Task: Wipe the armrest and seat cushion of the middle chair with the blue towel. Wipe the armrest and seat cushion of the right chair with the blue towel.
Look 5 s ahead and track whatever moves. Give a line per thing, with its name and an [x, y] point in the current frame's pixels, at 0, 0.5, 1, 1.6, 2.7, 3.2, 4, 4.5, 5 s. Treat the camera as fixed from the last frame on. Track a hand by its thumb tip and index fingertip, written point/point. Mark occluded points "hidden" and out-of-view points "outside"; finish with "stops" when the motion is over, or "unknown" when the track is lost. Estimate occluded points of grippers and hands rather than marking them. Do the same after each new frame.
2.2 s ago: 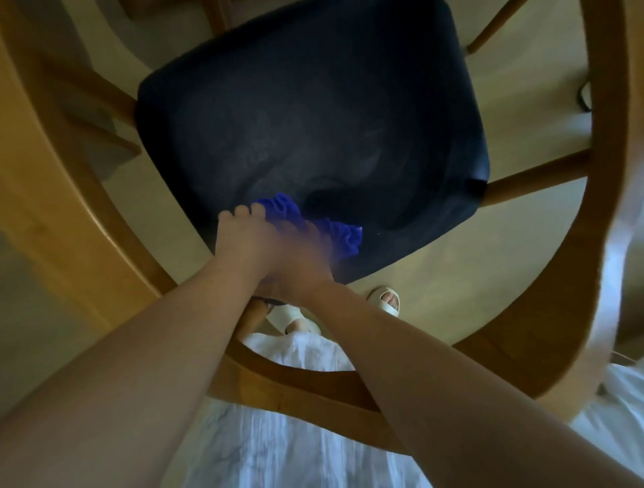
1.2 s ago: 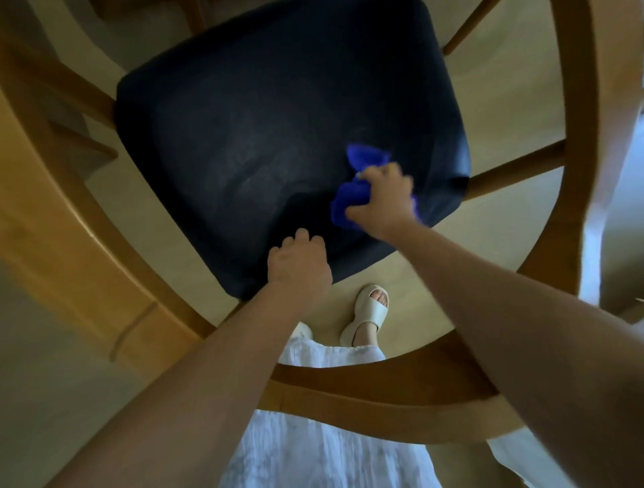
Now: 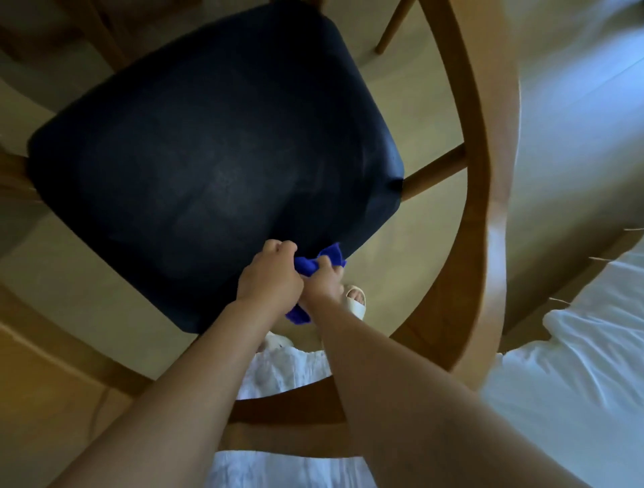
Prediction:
blue towel: [310, 270] [356, 215] outside outside outside outside outside outside outside
left hand: [286, 261]/[290, 239] [343, 194]/[348, 213] outside outside outside outside outside outside outside
right hand: [296, 272]/[308, 264] [334, 235]/[346, 189] outside outside outside outside outside outside outside

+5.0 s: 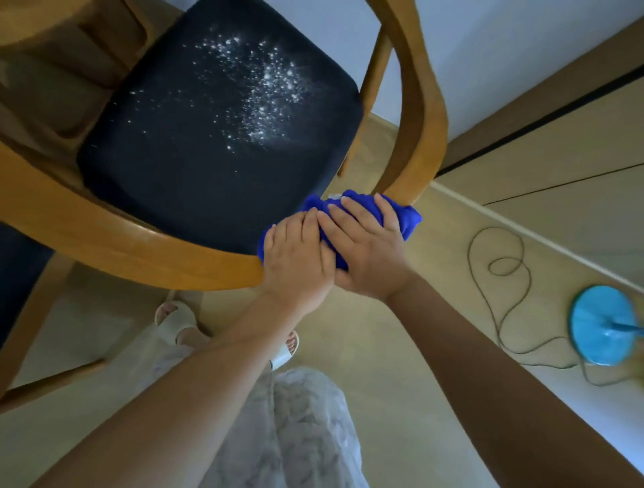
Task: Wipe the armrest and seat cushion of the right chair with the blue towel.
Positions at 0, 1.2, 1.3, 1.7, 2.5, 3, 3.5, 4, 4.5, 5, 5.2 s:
blue towel: [332, 223] [416, 43] [409, 22] outside outside outside outside outside outside outside outside
left hand: [320, 238]/[314, 223] [438, 46]/[402, 31] [436, 25]/[391, 14] outside outside outside outside outside outside outside outside
right hand: [323, 250]/[322, 217] [414, 40]/[404, 25] [405, 25]/[396, 6] outside outside outside outside outside outside outside outside

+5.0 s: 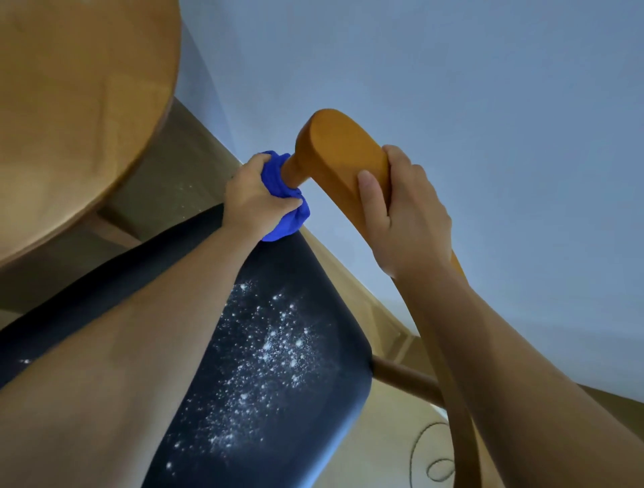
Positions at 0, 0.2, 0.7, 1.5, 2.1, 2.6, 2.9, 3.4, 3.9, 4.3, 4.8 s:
blue towel: [284, 196] [293, 160] [280, 210] [424, 386] [404, 391] [403, 392] [409, 429] outside outside outside outside
left hand: [303, 195]/[282, 161] [331, 177]/[302, 125] [293, 203]/[279, 188] [451, 403]/[445, 397] [406, 374]/[415, 392] [396, 354]/[407, 382] [418, 417]/[428, 443] outside outside outside outside
right hand: [363, 168]/[382, 143] [365, 168]/[384, 143] [373, 170]/[389, 150] [460, 477]/[485, 419] [446, 470]/[474, 415] [452, 473]/[468, 412] [439, 451]/[453, 399] outside outside outside outside

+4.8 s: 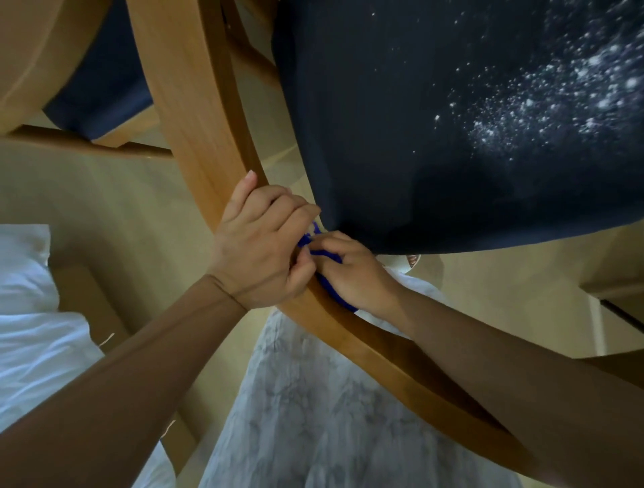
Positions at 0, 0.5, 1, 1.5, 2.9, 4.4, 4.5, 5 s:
blue towel: [324, 264] [332, 266] outside outside outside [314, 0] [298, 43] [480, 6]
left hand: [307, 240]/[306, 212] [316, 236]/[314, 207] outside outside [313, 14]/outside [274, 38]/[268, 40] [280, 39]/[273, 38] [375, 60]/[363, 55]
right hand: [306, 254]/[293, 251] [308, 222]/[306, 238] outside outside outside [310, 60]/[313, 30] [294, 100]/[282, 60] [508, 59]/[502, 33]

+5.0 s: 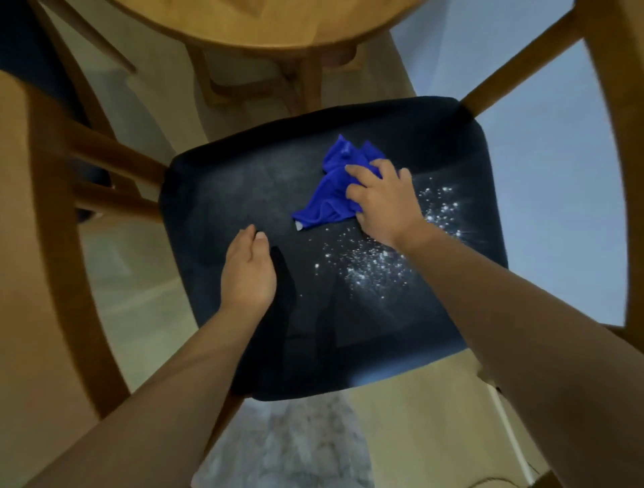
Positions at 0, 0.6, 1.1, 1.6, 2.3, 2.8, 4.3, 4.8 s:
blue towel: [340, 186] [505, 203] [277, 227] [228, 283] [476, 266] [344, 285] [210, 280] [268, 346]
left hand: [257, 230]/[249, 220] [301, 259]/[289, 245] [209, 260]/[200, 239] [195, 288]/[177, 256] [300, 349]/[294, 316] [259, 381]/[251, 334] [178, 421]/[187, 409] [260, 410]/[232, 354]
right hand: [368, 222]/[360, 204] [498, 223]/[506, 212] [248, 260]/[259, 235] [214, 345]/[210, 307] [486, 284]/[506, 268] [309, 318]/[334, 285] [223, 321]/[212, 295] [262, 417]/[239, 367]

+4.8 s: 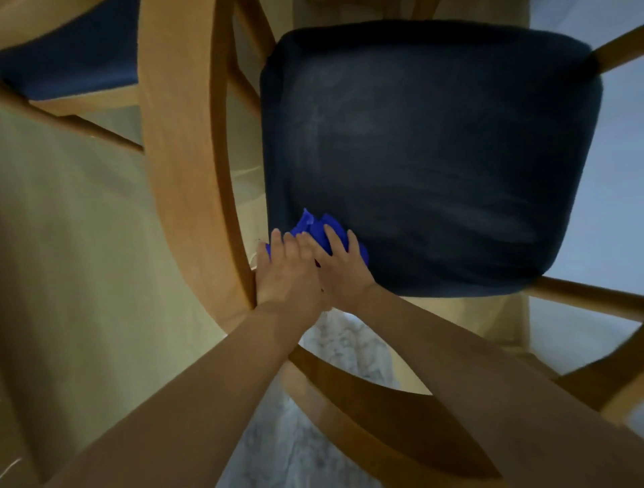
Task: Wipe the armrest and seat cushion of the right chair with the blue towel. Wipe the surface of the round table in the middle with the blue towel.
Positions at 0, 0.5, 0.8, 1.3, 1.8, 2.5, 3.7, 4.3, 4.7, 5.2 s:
blue towel: [322, 233] [440, 257] [543, 241] [359, 209] [458, 261] [407, 271] outside outside outside outside
left hand: [312, 271]/[300, 222] [365, 285]/[355, 243] [377, 275]/[368, 235] [338, 252]/[324, 221] [360, 292]/[354, 252] [350, 276]/[355, 238] outside outside outside outside
right hand: [303, 287]/[294, 243] [442, 283]/[440, 246] [542, 246]/[571, 231] [337, 239]/[350, 207] [455, 276]/[465, 249] [377, 267]/[404, 273] outside outside outside outside

